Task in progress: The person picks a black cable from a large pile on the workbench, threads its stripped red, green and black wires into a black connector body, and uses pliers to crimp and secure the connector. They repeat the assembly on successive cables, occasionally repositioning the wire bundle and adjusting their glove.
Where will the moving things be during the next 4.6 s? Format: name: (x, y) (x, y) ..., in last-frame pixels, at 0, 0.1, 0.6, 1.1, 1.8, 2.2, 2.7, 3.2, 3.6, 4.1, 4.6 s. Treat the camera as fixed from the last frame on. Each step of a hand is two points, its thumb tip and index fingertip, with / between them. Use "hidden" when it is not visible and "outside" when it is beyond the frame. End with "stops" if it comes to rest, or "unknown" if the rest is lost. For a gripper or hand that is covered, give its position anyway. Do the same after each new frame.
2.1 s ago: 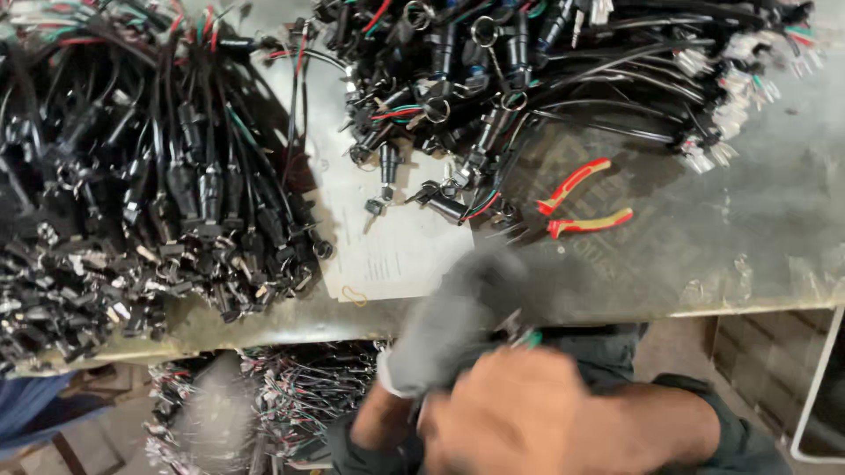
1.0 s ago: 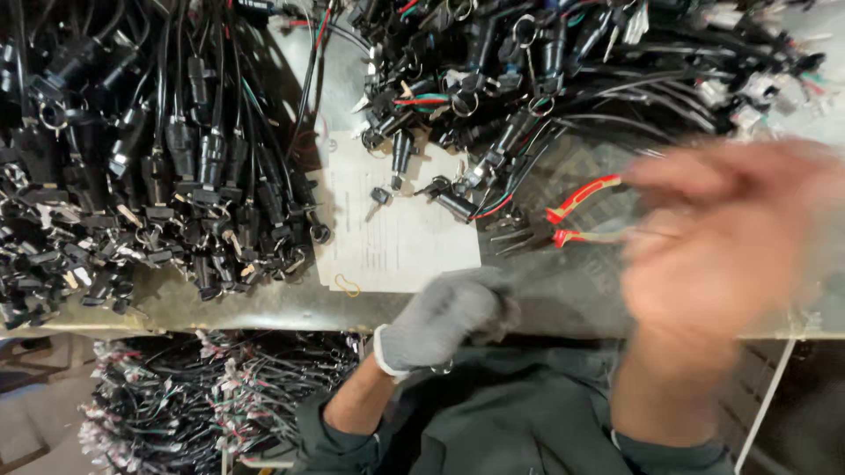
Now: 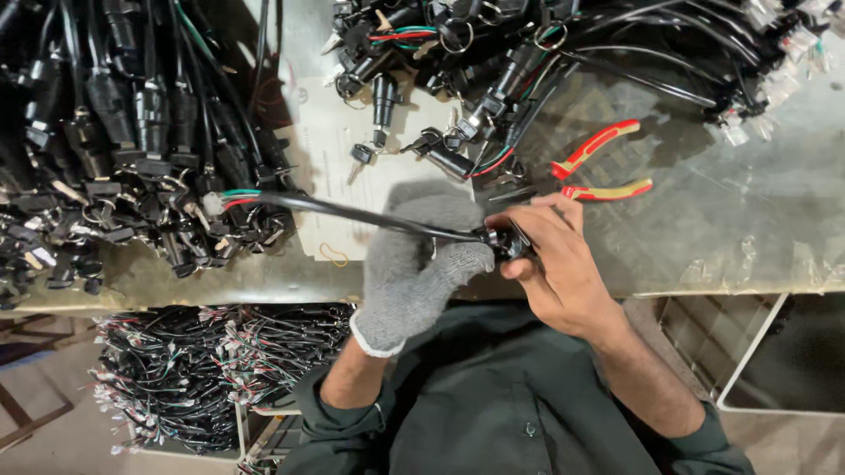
red and yellow pliers: (570, 181) (570, 181) (570, 181) (570, 181) (570, 181) (570, 181) (577, 238) (542, 242) (537, 253) (552, 262) (547, 257)
black cable with key switch: (383, 222) (380, 238) (378, 219) (376, 198) (373, 200) (458, 127) (558, 134) (609, 138) (559, 140) (583, 147) (632, 143)
left hand: (481, 260)/(471, 226) (490, 263)/(478, 231) (487, 270)/(478, 223) (499, 285)/(507, 227) (489, 274)/(488, 273) (460, 235)/(471, 196) (517, 273)/(509, 231) (511, 295)/(492, 207) (514, 290)/(483, 214) (488, 276)/(489, 227) (516, 287)/(511, 203)
right hand: (503, 263)/(506, 224) (511, 254)/(503, 219) (499, 272)/(495, 230) (498, 269)/(486, 273) (493, 275)/(472, 252) (509, 261)/(547, 182) (540, 245)/(544, 221) (498, 237)/(535, 221) (515, 252)/(522, 223) (539, 261)/(551, 243) (527, 259)/(548, 237)

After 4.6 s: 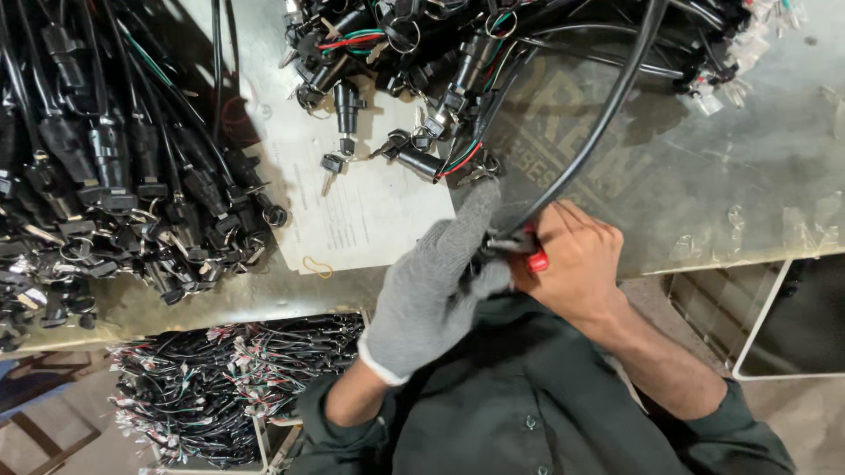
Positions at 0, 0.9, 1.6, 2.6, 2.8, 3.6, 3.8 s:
red and yellow pliers: (531, 248) (564, 180) (591, 161) stops
black cable with key switch: (601, 125) (278, 186) (256, 79) stops
black cable with key switch: (496, 103) (496, 103) (442, 163) (456, 272) (405, 268) (408, 221) (385, 246)
left hand: (504, 282)/(489, 198) (359, 228)/(322, 170) (401, 247)/(399, 228) (403, 272)/(438, 270) (481, 281)/(487, 272) (449, 242)/(457, 216) (460, 231)/(443, 203)
right hand: (517, 250)/(534, 226) (522, 212)/(570, 167) (594, 54)/(599, 5) (476, 283)/(476, 268) (510, 273)/(512, 238) (477, 247)/(479, 229) (506, 225)/(498, 201)

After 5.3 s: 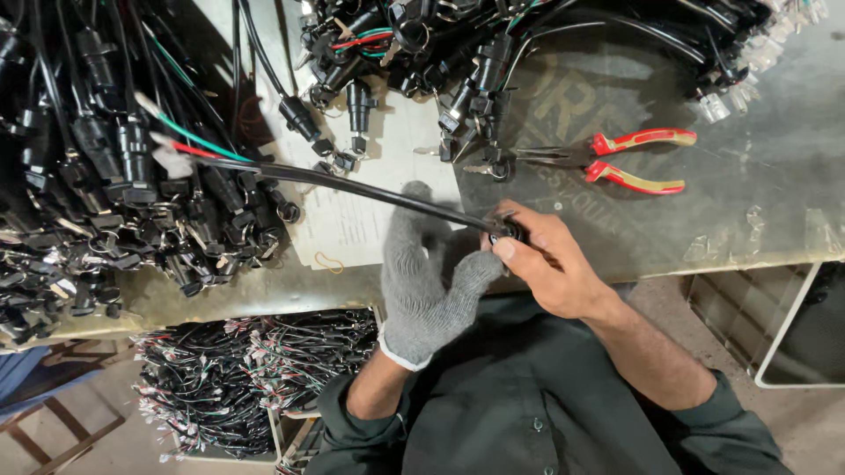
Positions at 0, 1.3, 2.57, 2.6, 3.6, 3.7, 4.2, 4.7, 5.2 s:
red and yellow pliers: (602, 158) (602, 158) (528, 232) (524, 234) (527, 257) (533, 253) (521, 218) (555, 175) (555, 175)
black cable with key switch: (376, 194) (406, 125) (528, 144) (523, 133) (582, 139) (577, 134) (538, 157) (414, 128) (227, 83)
left hand: (494, 262)/(443, 203) (442, 235)/(450, 205) (482, 306)/(448, 215) (484, 302)/(450, 217) (478, 270)/(468, 205) (504, 285)/(472, 204) (471, 284)/(443, 215) (388, 200)/(335, 139) (523, 187)/(476, 86)
right hand: (501, 249)/(497, 249) (549, 215)/(598, 145) (521, 242)/(525, 212) (520, 244)/(521, 213) (510, 268)/(525, 237) (513, 252)/(531, 231) (490, 221)/(523, 192) (579, 30)/(584, 4) (611, 142)/(617, 128)

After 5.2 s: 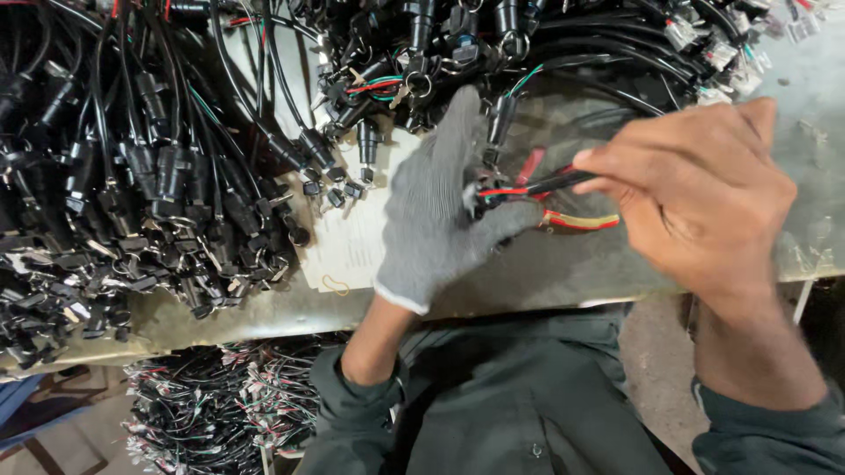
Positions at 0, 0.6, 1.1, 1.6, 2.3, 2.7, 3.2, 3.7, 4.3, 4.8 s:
black cable with key switch: (561, 181) (532, 223) (428, 304) (574, 349) (380, 249) (360, 247) (370, 220) (445, 187) (377, 277) (409, 166)
left hand: (517, 213)/(472, 124) (470, 290)/(479, 267) (386, 268)/(411, 265) (597, 373)/(601, 332) (467, 281)/(469, 257) (470, 277)/(448, 243) (483, 273)/(440, 220) (496, 285)/(457, 224) (483, 321)/(488, 303) (456, 252)/(455, 208)
right hand: (595, 172)/(598, 159) (546, 228)/(523, 221) (472, 314)/(478, 303) (738, 322)/(696, 353) (492, 285)/(479, 274) (504, 274)/(494, 234) (507, 271)/(496, 239) (506, 263)/(489, 252) (495, 309)/(485, 303) (482, 274)/(490, 228)

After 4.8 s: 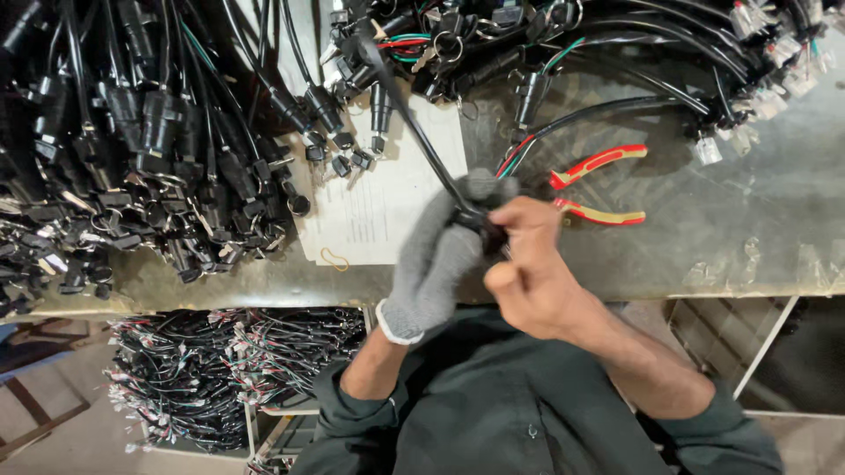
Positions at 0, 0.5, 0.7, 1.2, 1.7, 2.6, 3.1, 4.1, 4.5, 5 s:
red and yellow pliers: (565, 191) (606, 194) (558, 200) (670, 145) (523, 251) (526, 246) (515, 256) (528, 248) (555, 181) (555, 181)
black cable with key switch: (304, 73) (304, 73) (304, 73) (304, 73) (304, 73) (304, 73) (304, 73) (304, 73) (304, 73) (260, 42)
black cable with key switch: (261, 77) (261, 77) (261, 77) (261, 77) (261, 77) (261, 77) (261, 77) (261, 77) (243, 57) (227, 40)
black cable with key switch: (422, 139) (486, 141) (508, 133) (489, 122) (604, 157) (544, 137) (559, 131) (584, 135) (252, 53) (217, 44)
black cable with key switch: (581, 113) (617, 147) (600, 146) (602, 48) stops
left hand: (464, 236)/(466, 188) (447, 254)/(472, 225) (445, 263)/(474, 221) (437, 273)/(461, 246) (436, 271)/(453, 219) (487, 280)/(454, 219) (462, 262)/(462, 208) (479, 273)/(444, 206) (316, 126)/(253, 68) (315, 119)/(284, 78)
right hand: (488, 260)/(502, 212) (586, 214)/(605, 176) (535, 201)/(535, 190) (657, 178)/(684, 147) (512, 246)/(517, 226) (511, 241)/(535, 232) (502, 269)/(514, 239) (500, 239)/(530, 216) (580, 93)/(606, 49) (617, 64)/(617, 49)

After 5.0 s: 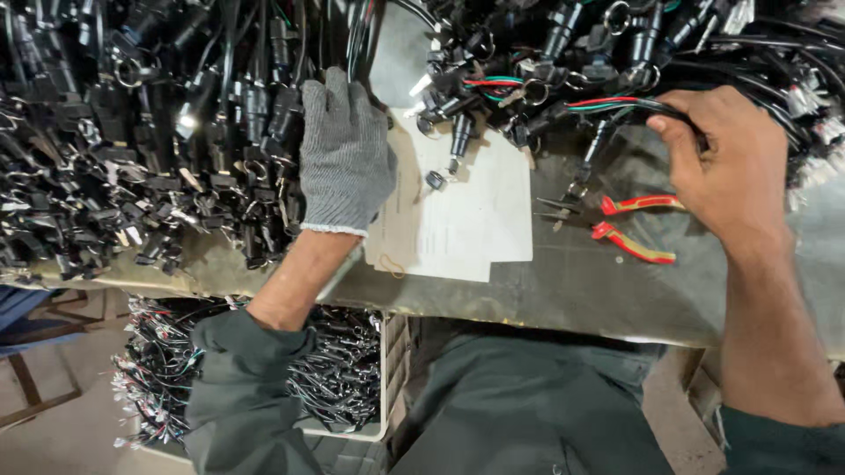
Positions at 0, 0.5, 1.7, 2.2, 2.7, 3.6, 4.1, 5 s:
black cable with key switch: (354, 69) (333, 73) (371, 102) stops
black cable with key switch: (326, 63) (300, 70) (353, 102) stops
black cable with key switch: (312, 66) (283, 69) hidden hidden hidden hidden hidden hidden
black cable with key switch: (660, 108) (676, 129) (530, 301) (740, 395) (528, 190) (442, 300) (448, 245) (426, 343)
left hand: (381, 140)/(361, 101) (370, 139)/(352, 109) (471, 260)/(502, 252) (645, 414)/(654, 406) (482, 239)/(529, 246) (549, 301)/(526, 273) (528, 288)/(513, 239) (531, 337)/(544, 312)
right hand: (668, 125)/(670, 112) (666, 141)/(668, 135) (528, 303)/(538, 294) outside/(808, 412) (611, 212)/(569, 215) (551, 294)/(543, 263) (541, 291)/(542, 254) (533, 335)/(500, 321)

